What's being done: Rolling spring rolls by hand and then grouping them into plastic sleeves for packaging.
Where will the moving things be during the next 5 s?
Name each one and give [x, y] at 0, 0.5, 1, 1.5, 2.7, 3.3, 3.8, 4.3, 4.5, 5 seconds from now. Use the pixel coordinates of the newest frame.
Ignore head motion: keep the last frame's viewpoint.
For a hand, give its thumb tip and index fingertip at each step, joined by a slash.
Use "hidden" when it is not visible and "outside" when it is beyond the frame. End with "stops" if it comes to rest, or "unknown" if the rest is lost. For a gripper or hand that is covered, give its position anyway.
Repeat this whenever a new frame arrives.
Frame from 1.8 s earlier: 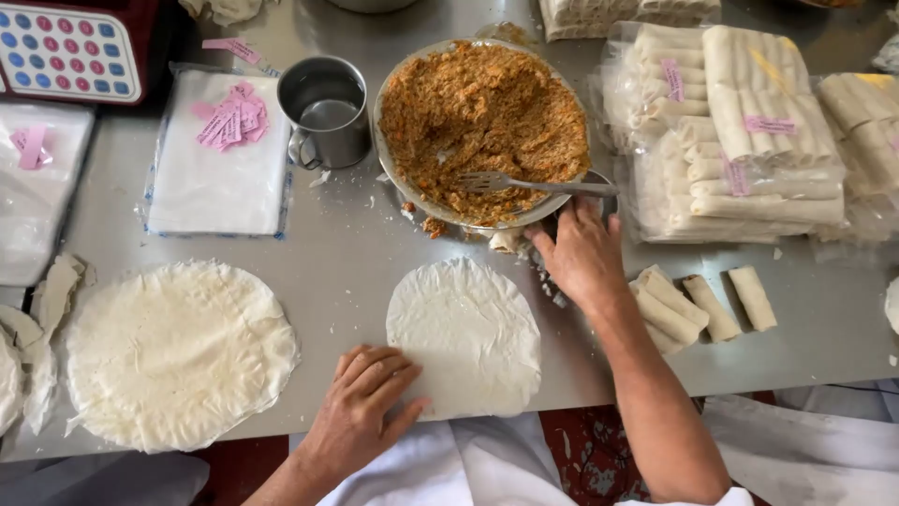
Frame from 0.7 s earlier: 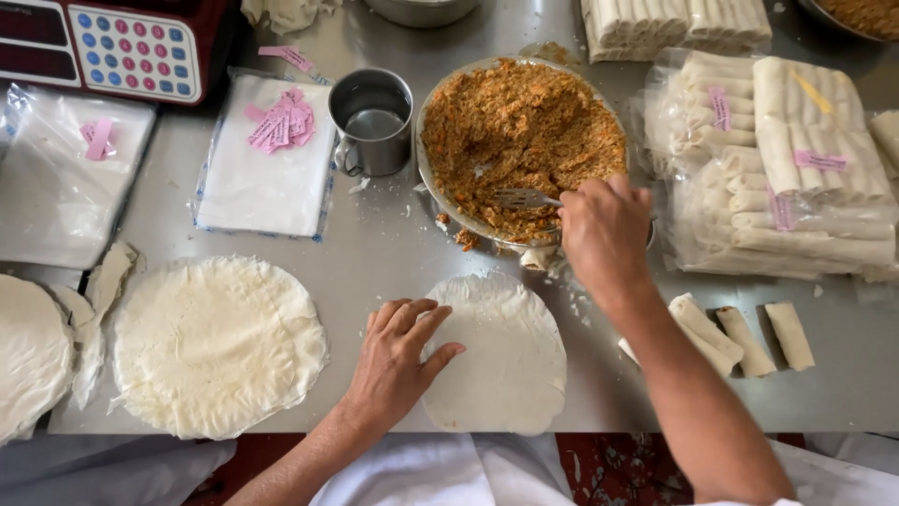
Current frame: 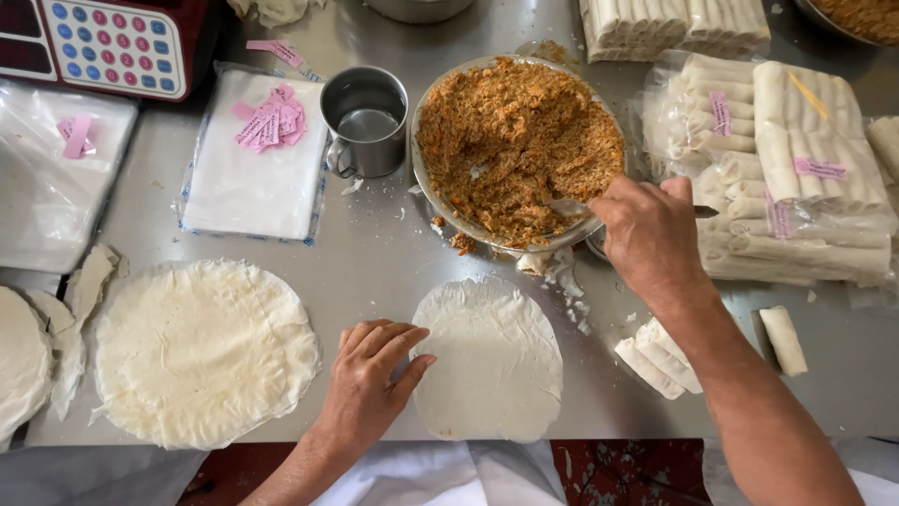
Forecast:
metal fork: [584, 208] [570, 219] [526, 368] [539, 368] [566, 225] stops
spring roll wrapper: [487, 360] [487, 360] [487, 360] [483, 360] [480, 349] [468, 336] [479, 337] [485, 353] [488, 349] [486, 337]
left hand: [430, 356]/[426, 334] [421, 352]/[420, 331] [411, 345]/[423, 323] [464, 437]/[463, 416] [433, 379]/[447, 382] [457, 390]/[486, 355] [456, 370]/[469, 365] [473, 384]/[472, 375] [469, 379]/[475, 370] [473, 343]/[470, 341]
right hand: [623, 213]/[593, 212] [586, 222]/[578, 219] [555, 366]/[525, 362] [568, 380]/[550, 367] [517, 397]/[500, 370] [510, 369]/[508, 342] [500, 379]/[487, 360] [503, 389]/[492, 373] [502, 368]/[494, 354] [501, 350]/[500, 347]

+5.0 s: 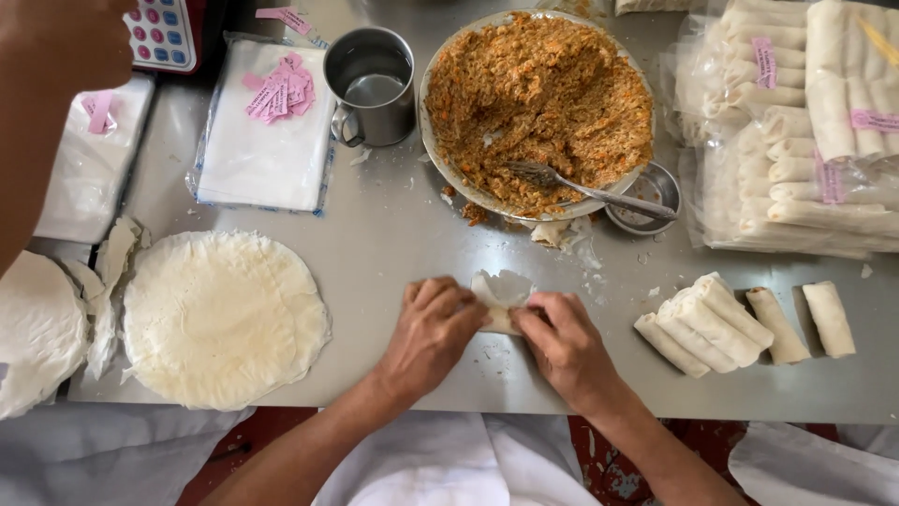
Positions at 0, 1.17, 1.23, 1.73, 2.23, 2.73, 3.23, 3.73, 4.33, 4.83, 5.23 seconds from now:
spring roll wrapper: [500, 309] [518, 274] [522, 284] [736, 309] hidden hidden hidden [732, 313] stops
spring roll wrapper: hidden hidden hidden hidden hidden [202, 325] [279, 304] [474, 335] [478, 335] [471, 342] [468, 334]
left hand: [487, 315]/[484, 313] [503, 284]/[509, 260] [507, 284]/[513, 268] [527, 352]/[529, 336] [250, 380]/[239, 360] [238, 377]/[222, 358] [231, 297]/[233, 277] [424, 394]/[443, 381] [433, 357]/[434, 333] [447, 333]/[435, 296] [452, 336]/[431, 291]
right hand: [515, 323]/[515, 320] [518, 302]/[524, 259] [520, 309]/[529, 266] [754, 329]/[756, 316] unknown

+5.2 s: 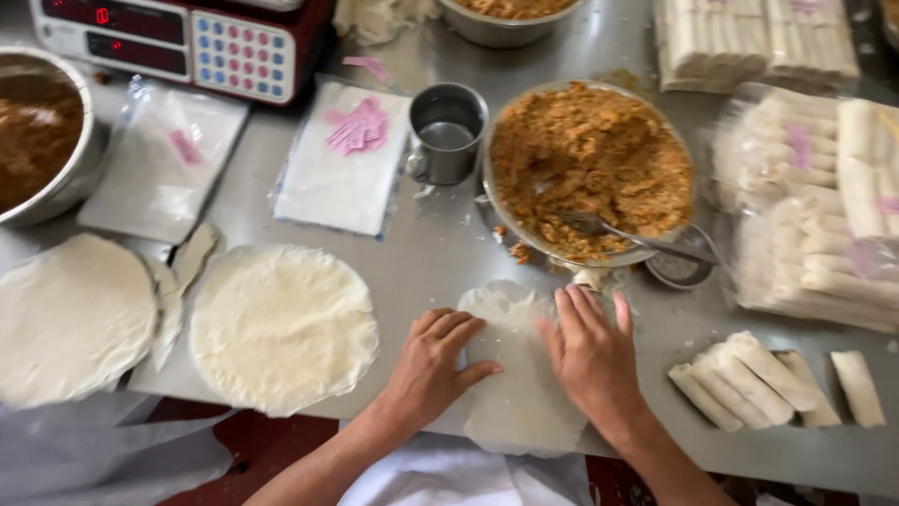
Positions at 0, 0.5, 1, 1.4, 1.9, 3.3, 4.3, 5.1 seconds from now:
metal fork: [638, 239] [642, 221] [621, 224] [634, 246] [611, 410] [622, 253] stops
spring roll wrapper: [517, 368] [529, 374] [529, 374] [529, 374] [525, 371] [523, 338] [524, 334] [528, 324]
left hand: [502, 369]/[483, 324] [473, 352]/[469, 327] [472, 357]/[470, 335] [496, 421]/[489, 384] [491, 432]/[498, 427] [482, 358]/[486, 362] [497, 365]/[505, 352] [522, 357]/[522, 338]
right hand: [539, 325]/[561, 286] [659, 223]/[646, 222] [633, 231]/[636, 237] [655, 258]/[644, 247] [631, 423]/[611, 410] [550, 383]/[545, 366] [536, 386]/[527, 364] [536, 356]/[534, 336]

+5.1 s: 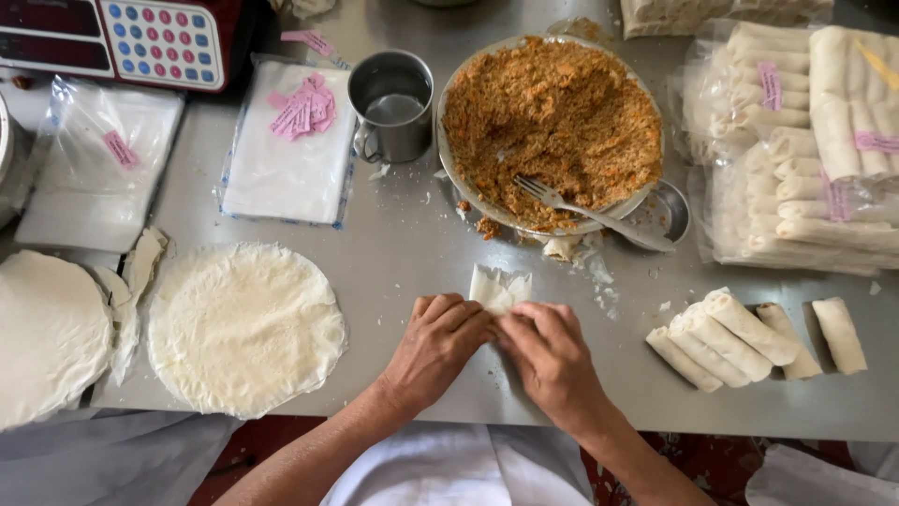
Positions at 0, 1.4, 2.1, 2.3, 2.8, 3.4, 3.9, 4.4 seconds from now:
spring roll wrapper: [499, 298] [508, 302] [570, 326] [582, 323] [588, 332] stops
clear plastic sleeve: hidden hidden hidden [290, 146] [249, 229] [389, 354] [455, 339] [442, 338]
left hand: [494, 333]/[492, 313] [495, 305]/[498, 285] [312, 242]/[319, 255] [262, 219]/[265, 192] [212, 233]/[217, 248] [303, 307]/[317, 332] [338, 318]/[293, 302] [418, 383]/[389, 338]
right hand: [507, 330]/[503, 310] [522, 314]/[517, 286] [587, 326]/[587, 300] [593, 333]/[595, 314] [505, 369]/[505, 332] [493, 365]/[474, 335] [517, 359]/[528, 364] [475, 407]/[467, 383]

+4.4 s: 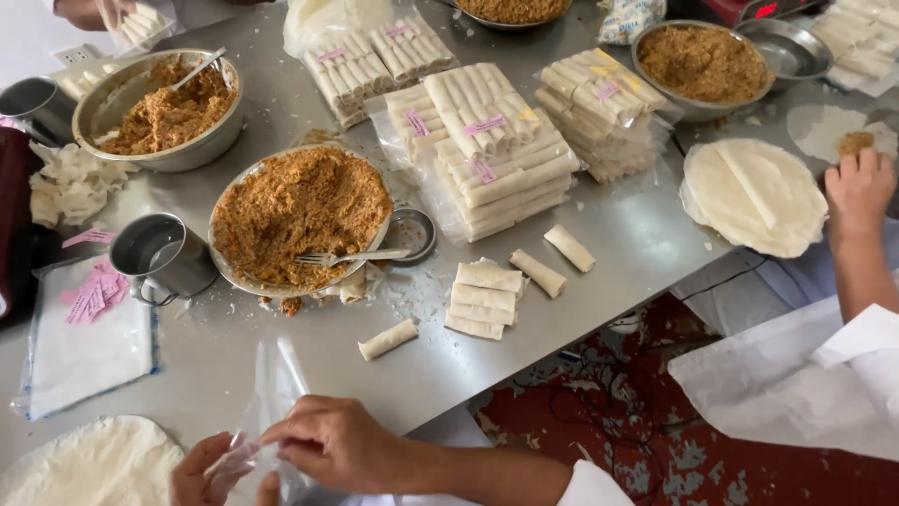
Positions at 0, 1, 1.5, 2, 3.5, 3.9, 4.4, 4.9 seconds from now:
clear plastic sleeve: [274, 415] [306, 368] [281, 389] [353, 415] [279, 399] stops
bunch of spring rolls: hidden hidden hidden hidden [439, 340] [449, 332] [445, 342] [423, 373]
left hand: [264, 465]/[224, 441] [356, 437]/[361, 448] [350, 456]/[366, 456] [264, 433]/[233, 401] [430, 329]/[442, 314] [437, 330]/[454, 318] [439, 343]/[444, 321] [431, 340]/[439, 335]
right hand: [281, 450]/[264, 434] [319, 401]/[315, 363] [321, 400]/[269, 372] [331, 399]/[284, 365] [492, 304]/[485, 281] [470, 340]/[457, 307] [445, 373]/[455, 321] [492, 326]/[483, 301]

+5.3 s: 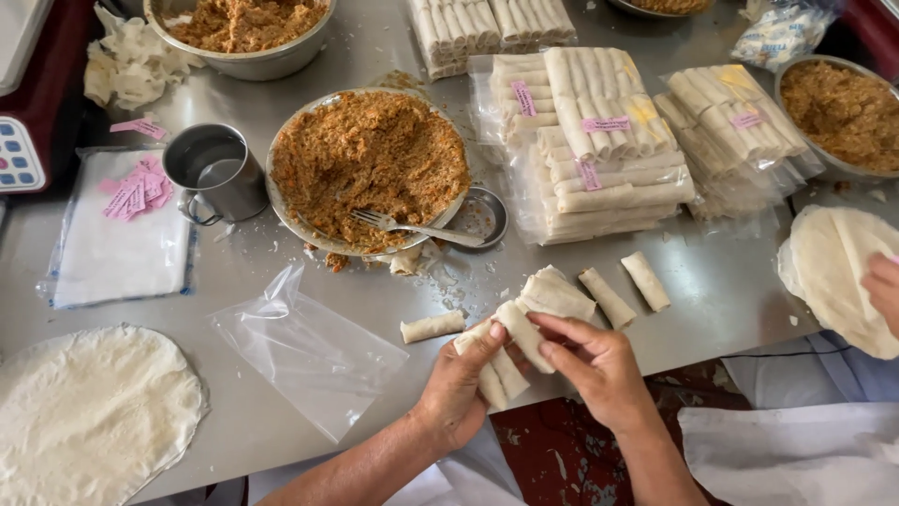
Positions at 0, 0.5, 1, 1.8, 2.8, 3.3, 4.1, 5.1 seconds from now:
bunch of spring rolls: [497, 357] [486, 363] [476, 362] [492, 365] [476, 383] [497, 386] [375, 441] [401, 482]
left hand: [500, 327]/[516, 311] [499, 337]/[510, 319] [482, 327]/[497, 318] [502, 338]/[508, 318] [477, 360]/[487, 346] [487, 391]/[476, 317] [309, 417]/[313, 416] [309, 425]/[323, 428]
right hand: [541, 348]/[532, 316] [511, 376]/[504, 328] [577, 290]/[570, 269] [529, 362]/[526, 319] [516, 381]/[500, 340] [482, 426]/[536, 346] [394, 482]/[375, 395] outside/[389, 424]

